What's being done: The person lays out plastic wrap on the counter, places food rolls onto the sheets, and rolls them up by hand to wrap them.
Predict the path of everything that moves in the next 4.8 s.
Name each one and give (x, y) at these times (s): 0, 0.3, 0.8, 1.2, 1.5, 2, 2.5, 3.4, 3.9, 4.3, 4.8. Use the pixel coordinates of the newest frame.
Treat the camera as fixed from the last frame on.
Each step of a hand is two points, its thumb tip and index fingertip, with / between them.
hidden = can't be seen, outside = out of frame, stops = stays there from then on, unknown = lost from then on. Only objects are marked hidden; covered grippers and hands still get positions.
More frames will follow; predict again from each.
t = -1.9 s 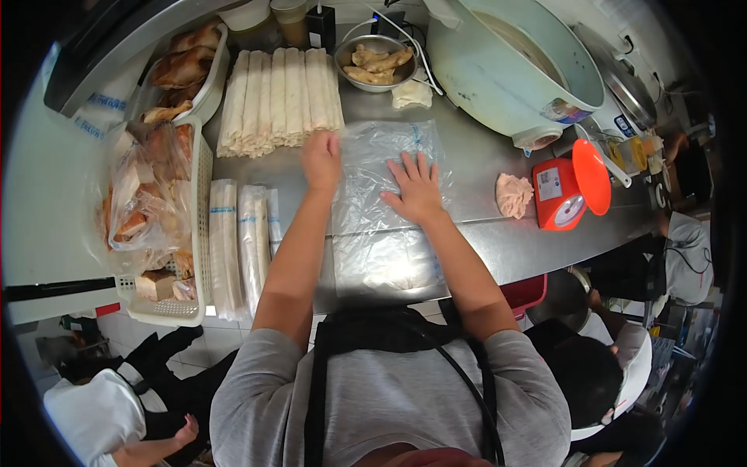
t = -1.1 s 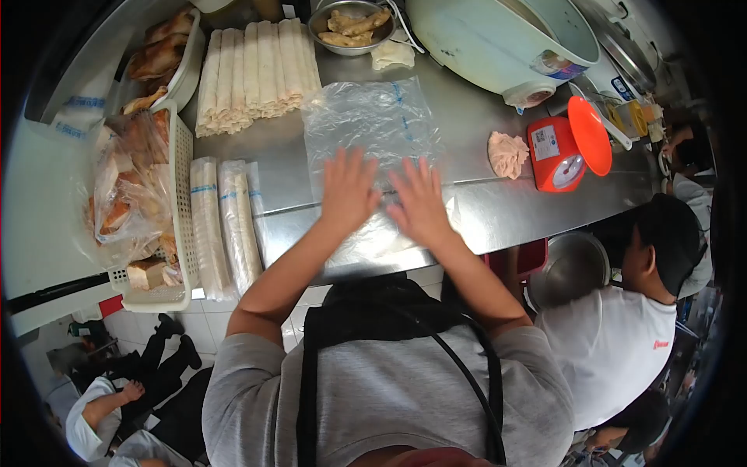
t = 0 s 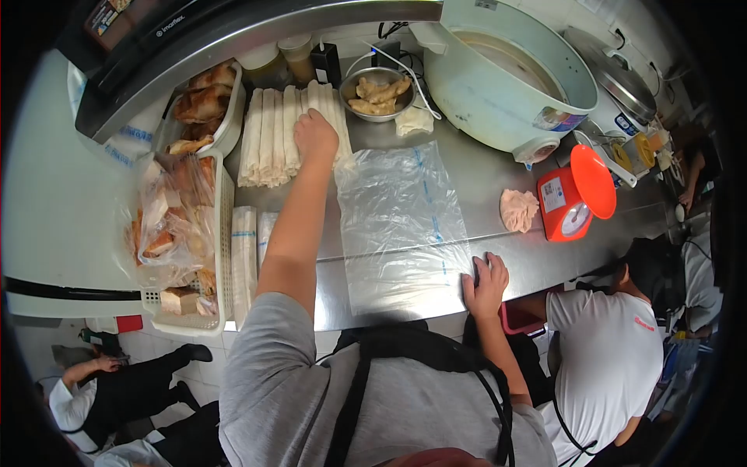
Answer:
clear plastic wrap sheet: (400, 228) (400, 228) (400, 228) (400, 228) (405, 229) (402, 216) (400, 218) (400, 208) stops
pale food roll: (315, 107) (325, 147) (417, 285) (418, 292) (421, 290) (420, 284) (413, 277) (408, 261) (399, 258) (408, 261) (408, 261)
pale food roll: hidden hidden hidden hidden hidden hidden hidden hidden (327, 106) (338, 132) (408, 246)
left hand: (325, 126)/(308, 114) (329, 140)/(335, 134) (399, 295)/(407, 276) (400, 301)/(406, 289) (411, 304)/(411, 300) (406, 281)/(405, 279) (409, 288)/(414, 274) (373, 264)/(363, 248) (341, 130)/(321, 113) (334, 137)/(346, 136) (393, 254)/(395, 240)
right hand: (467, 277)/(479, 260) (447, 243)/(459, 208) (439, 287)/(431, 272) (436, 295)/(430, 280) (432, 310)/(431, 284) (433, 287)/(427, 284) (427, 266)/(425, 259) (449, 260)/(448, 252) (447, 258)/(448, 250) (432, 200)/(428, 170) (427, 252)/(420, 237)

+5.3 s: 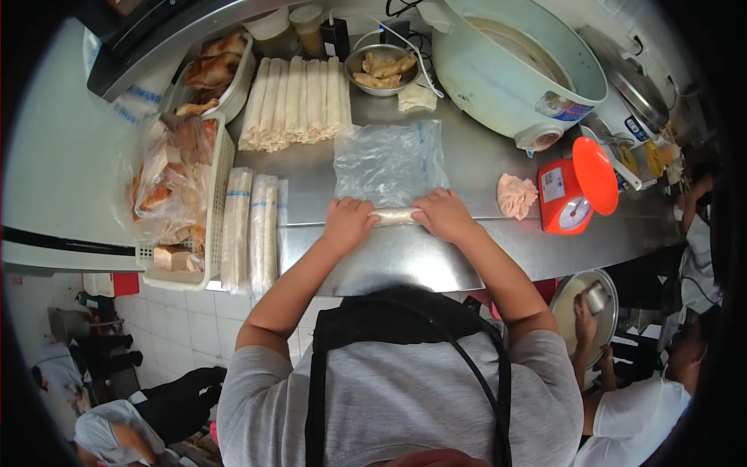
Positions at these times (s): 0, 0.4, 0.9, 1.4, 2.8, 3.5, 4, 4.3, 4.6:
clear plastic wrap sheet: (390, 170) (392, 166) (384, 208) (386, 212) (383, 227) (385, 212) (387, 193) (387, 198) (367, 190)
pale food roll: (393, 215) (395, 202) (388, 254) (385, 250) (385, 250) (392, 255) hidden hidden hidden
pale food roll: hidden hidden hidden hidden (383, 214) (389, 234) (385, 213) (381, 213) (364, 197)
left hand: (374, 225)/(373, 212) (386, 215)/(385, 195) (371, 238)/(360, 214) (335, 175)/(329, 175) (363, 226)/(377, 209) (373, 265)/(375, 230) (371, 208)/(369, 205) (364, 192)/(360, 176) (314, 181)/(299, 163)
right hand: (417, 222)/(414, 203) (409, 215)/(408, 192) (407, 249)/(412, 222) (437, 172)/(444, 171) (412, 223)/(403, 202) (411, 260)/(407, 230) (400, 223)/(401, 200) (394, 232)/(392, 202) (391, 208)/(394, 189)

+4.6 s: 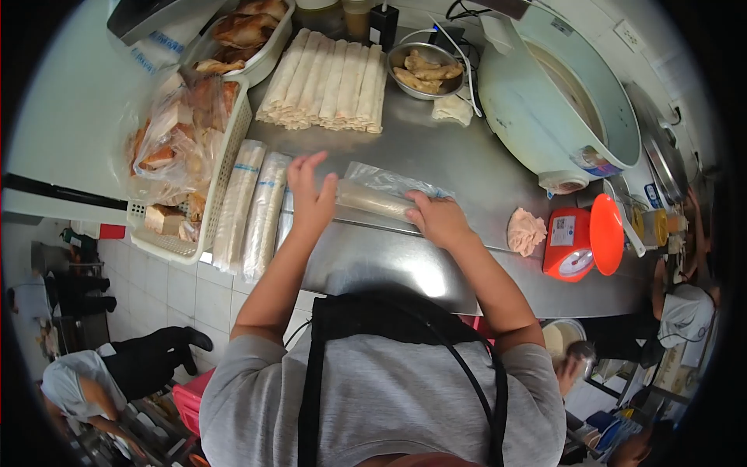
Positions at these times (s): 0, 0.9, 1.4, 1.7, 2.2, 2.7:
clear plastic wrap sheet: (385, 196) (353, 231) (318, 238) (298, 226) (289, 214) (266, 222)
pale food roll: (379, 202) (354, 230) (321, 236) (301, 224) (292, 211) (268, 221)
left hand: (333, 175)/(321, 153) (348, 214)/(350, 205) (327, 248)/(335, 227) (283, 269)/(302, 270) (305, 259)/(301, 230) (303, 261)/(298, 229)
right hand: (405, 220)/(412, 200) (359, 236)/(370, 211) (311, 172)/(312, 165) (310, 163)/(309, 167) (295, 161)/(309, 151) (278, 202)/(275, 173)

